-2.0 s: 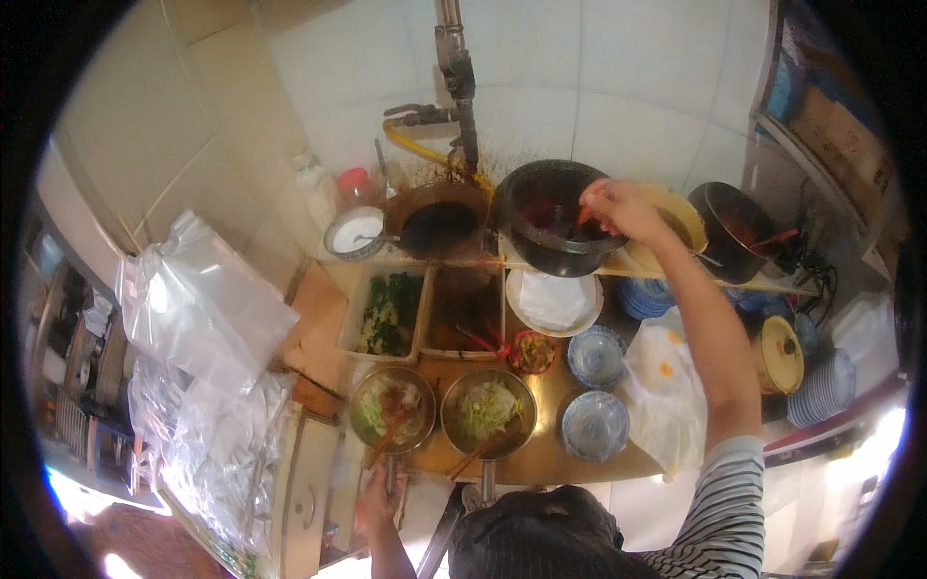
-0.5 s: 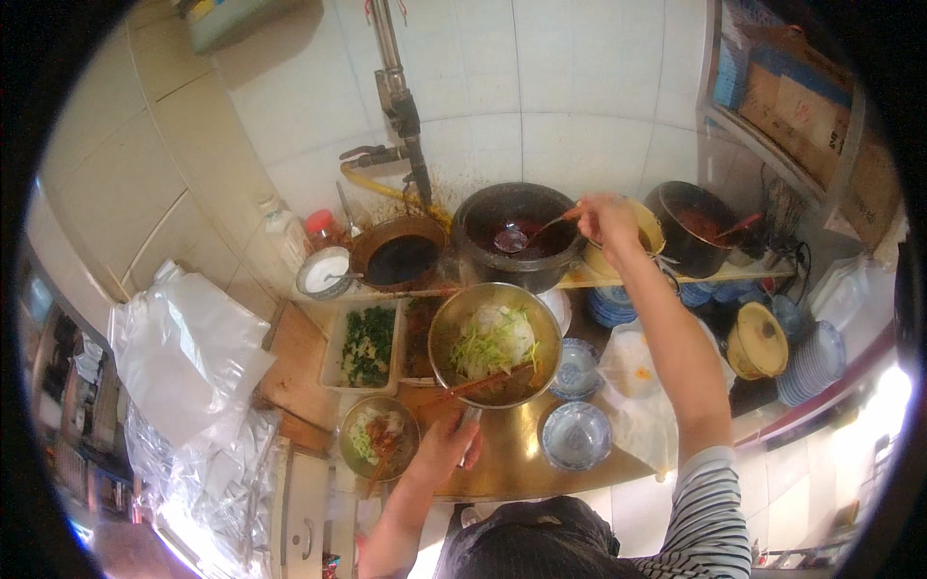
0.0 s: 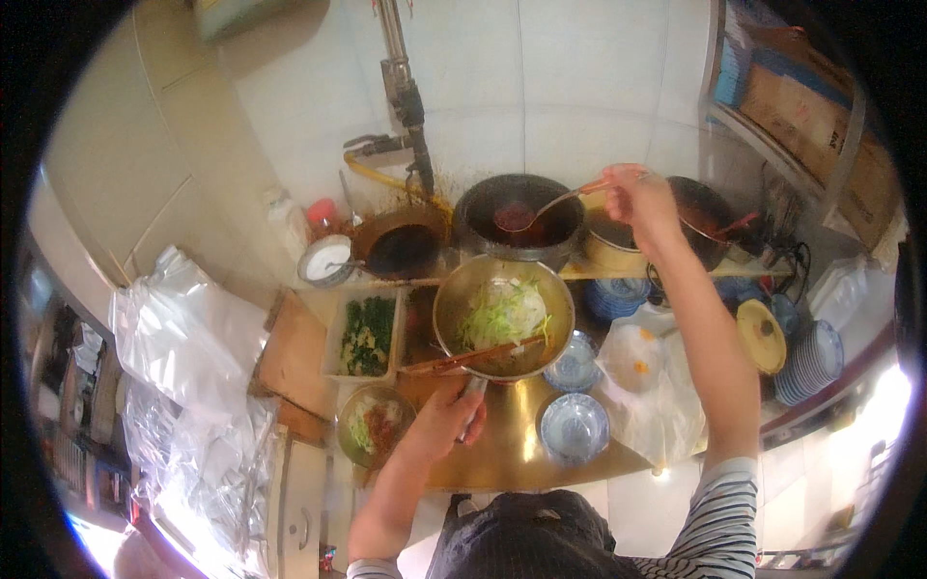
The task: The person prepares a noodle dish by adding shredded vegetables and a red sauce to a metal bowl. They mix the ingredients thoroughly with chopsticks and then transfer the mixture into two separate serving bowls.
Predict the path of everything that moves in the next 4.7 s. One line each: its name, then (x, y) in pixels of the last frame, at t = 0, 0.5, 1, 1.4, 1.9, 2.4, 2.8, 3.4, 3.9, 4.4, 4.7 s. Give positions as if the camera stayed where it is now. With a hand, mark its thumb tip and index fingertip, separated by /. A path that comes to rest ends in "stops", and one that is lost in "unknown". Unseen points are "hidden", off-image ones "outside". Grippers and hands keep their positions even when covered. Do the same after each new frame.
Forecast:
metal mixing bowl with handle: (503, 317) (501, 317) (505, 317) (508, 317) (486, 436) stops
metal ladle with red handle: (543, 208) (543, 275) (558, 259) (550, 210) (545, 236) hidden hidden hidden hidden hidden hidden
small white packet: hidden hidden hidden hidden hidden hidden hidden hidden hidden (137, 446) (238, 456)
left hand: (480, 393)/(480, 402) (480, 393)/(480, 402) (486, 395)/(485, 404) (500, 399)/(499, 406) (495, 495)/(493, 497) (438, 505)/(434, 498) (177, 440)/(170, 426) (192, 380)/(189, 370) (186, 392)/(183, 388) (131, 452)/(129, 457) (236, 463)/(226, 453)
right hand: (617, 171)/(608, 177) (610, 318)/(602, 309) (658, 246)/(645, 246) (624, 200)/(613, 202) (590, 224)/(596, 210) (522, 429)/(518, 427) (422, 475)/(419, 470) (310, 505)/(306, 500) (318, 506)/(313, 502) (277, 483)/(270, 465) (258, 467)/(255, 448)

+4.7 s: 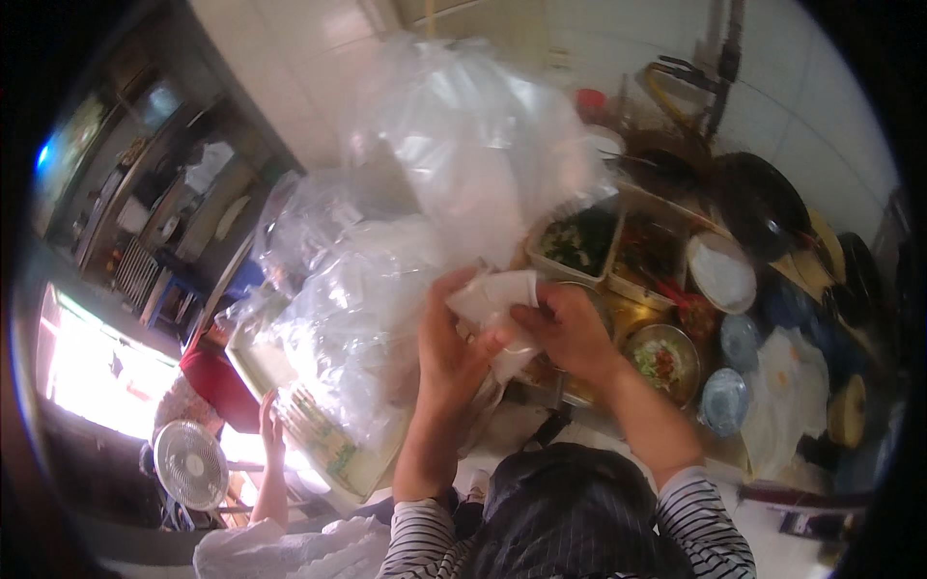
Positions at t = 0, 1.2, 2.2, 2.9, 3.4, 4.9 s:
small white packet: (492, 297) (700, 363) (639, 390) (671, 369) (666, 364) (673, 353)
left hand: (497, 304)/(477, 288) (696, 348)/(701, 340) (633, 357)/(630, 355) (673, 365)/(679, 357) (649, 354)/(650, 353) (324, 214)/(318, 213)
right hand: (513, 319)/(511, 295) (704, 361)/(708, 353) (660, 379)/(655, 384) (680, 369)/(679, 366) (687, 370)/(686, 368) (676, 375)/(681, 370)

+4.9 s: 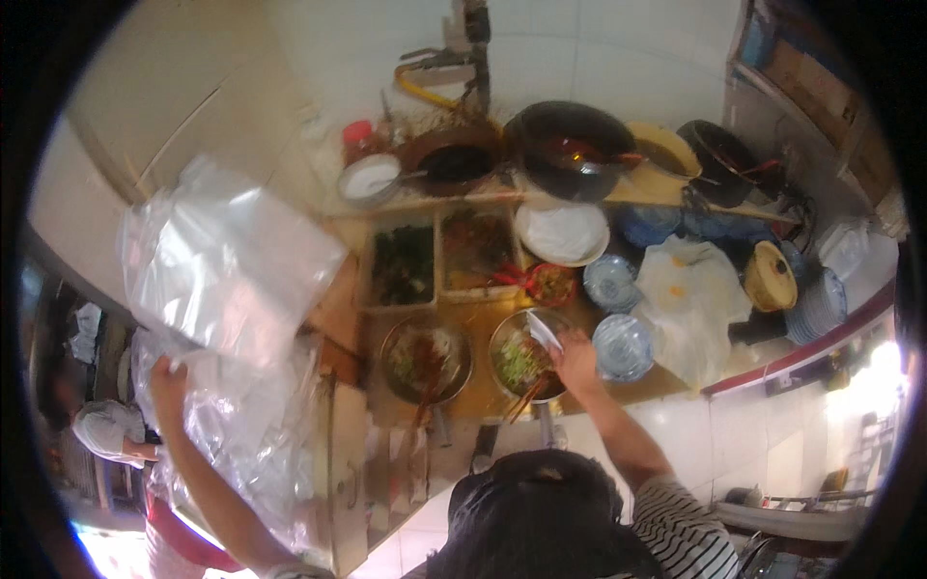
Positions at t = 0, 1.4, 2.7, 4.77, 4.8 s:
small white packet: hidden (485, 352) (442, 382) (426, 348) (424, 349)
left hand: (175, 363)/(171, 363) (467, 359)/(458, 342) (424, 375)/(423, 368) (418, 344)/(415, 340) (414, 345)/(411, 341)
right hand: (556, 350)/(559, 343) (494, 339)/(488, 333) (441, 373)/(446, 363) (438, 341)/(438, 339) (438, 341)/(438, 340)

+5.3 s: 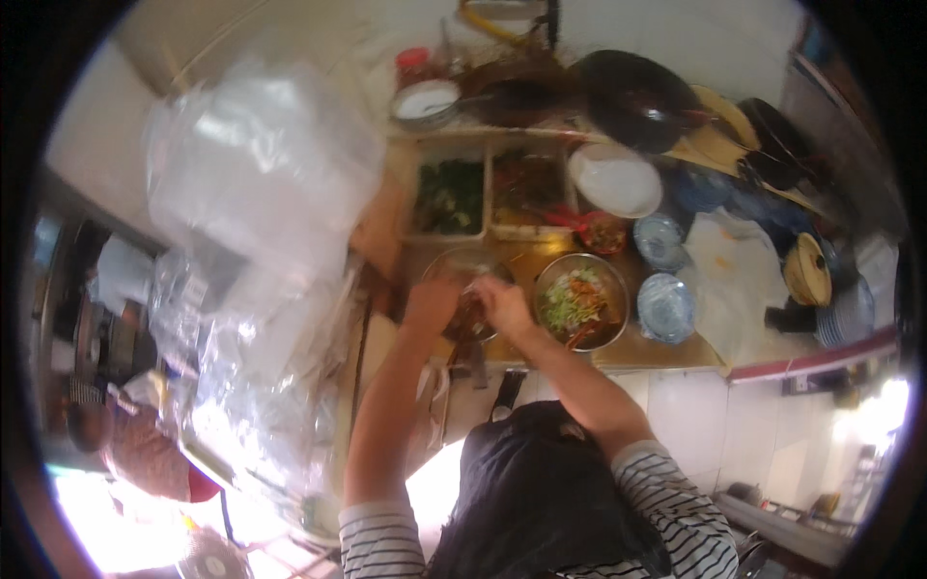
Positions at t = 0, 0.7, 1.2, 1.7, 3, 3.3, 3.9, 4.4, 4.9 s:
metal mixing bowl with handle: (581, 301) (581, 301) (581, 301) (581, 301) (601, 320) (623, 311) (639, 298) (633, 295) (621, 293)
pair of wooden chopsticks: (579, 336) (579, 336) (579, 336) (579, 336) (601, 305) (618, 286) (642, 302) (645, 311) (635, 295)
small white packet: (468, 295) (437, 271) (429, 273) (517, 232) hidden hidden hidden hidden hidden
left hand: (446, 295)/(448, 290) (426, 287)/(424, 275) (419, 290)/(417, 286) (522, 233)/(505, 225) (610, 294)/(605, 288) (628, 275)/(621, 271) (636, 278)/(628, 272) (646, 303)/(638, 296) (628, 287)/(622, 286)
right hand: (477, 292)/(473, 286) (652, 356)/(650, 355) (680, 375)/(678, 375) (697, 361)/(695, 360) (596, 392)/(600, 385) (625, 392)/(626, 381) (638, 376)/(640, 366) (620, 377)/(622, 367) (611, 365)/(615, 357)

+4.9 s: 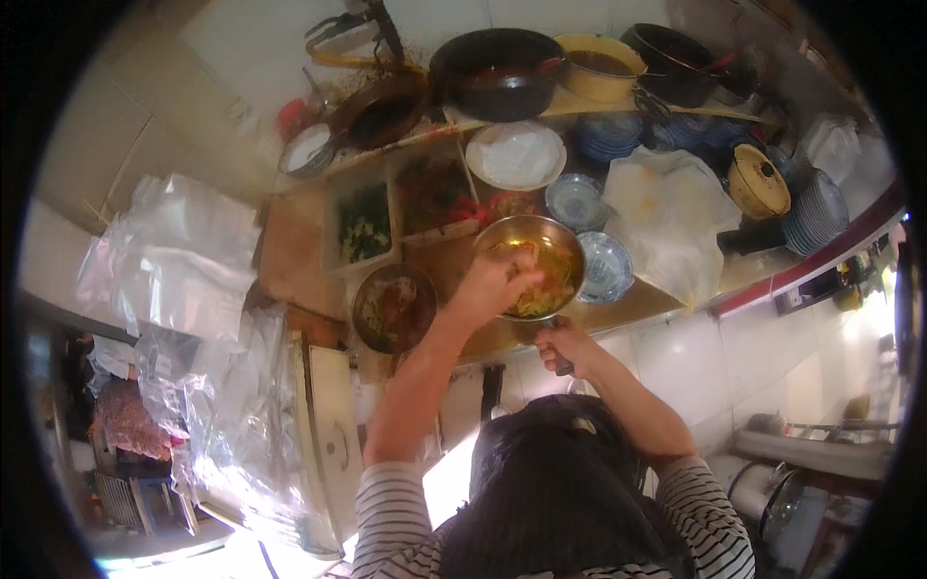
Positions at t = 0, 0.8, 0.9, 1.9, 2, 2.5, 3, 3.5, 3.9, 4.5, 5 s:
metal mixing bowl with handle: (529, 269) (532, 278) (544, 267) (524, 274) (524, 267) (521, 268) (514, 271) (506, 277) (534, 266) (511, 280) (512, 279)
pair of wooden chopsticks: (527, 269) (515, 269) (519, 263) (477, 253) (516, 263) (529, 275) (516, 265) (522, 258) (518, 269) (494, 244) (492, 247)
left hand: (522, 262)/(517, 263) (526, 257)/(517, 257) (522, 247)/(514, 250) (501, 252)/(498, 257) (515, 257)/(511, 258) (528, 268)/(522, 267) (521, 259)/(514, 260) (520, 255)/(509, 259) (526, 264)/(517, 266) (504, 252)/(495, 250) (509, 247)/(499, 249)

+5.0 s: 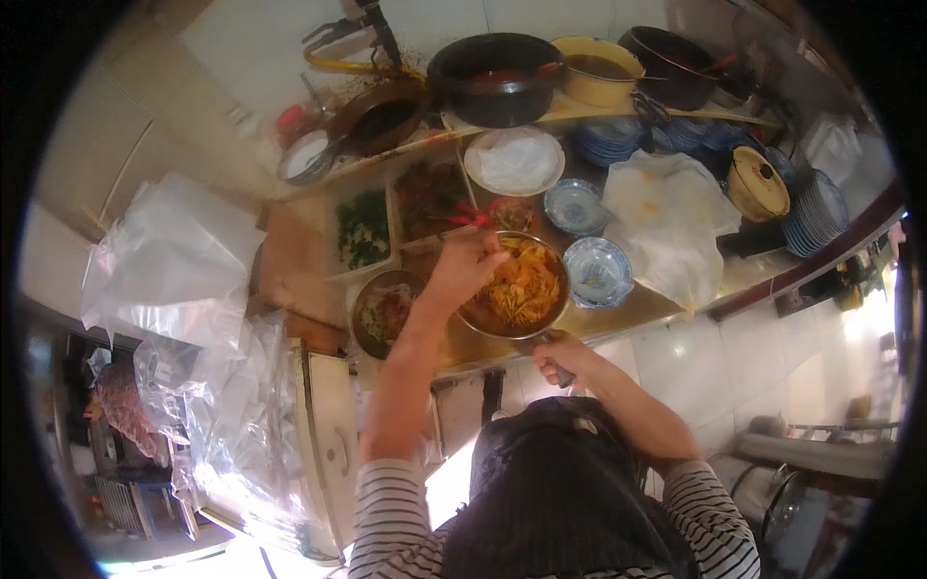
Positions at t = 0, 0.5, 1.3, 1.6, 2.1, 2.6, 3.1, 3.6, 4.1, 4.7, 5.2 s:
metal mixing bowl with handle: (513, 285) (514, 285) (528, 285) (528, 286) (501, 287) (497, 279) (508, 273) (527, 261) (518, 268) (510, 278) (530, 282)
pair of wooden chopsticks: (492, 253) (484, 213) (472, 217) (451, 251) (449, 298) (448, 290) (482, 274) (459, 277) (493, 295) (491, 232) (475, 220)
left hand: (509, 253)/(499, 256) (503, 205)/(490, 212) (491, 211)/(480, 221) (457, 223)/(453, 231) (428, 283)/(422, 285) (419, 273)/(424, 282) (450, 250)/(449, 256) (446, 268)/(445, 277) (516, 315)/(516, 316) (514, 226)/(499, 231) (479, 203)/(471, 212)

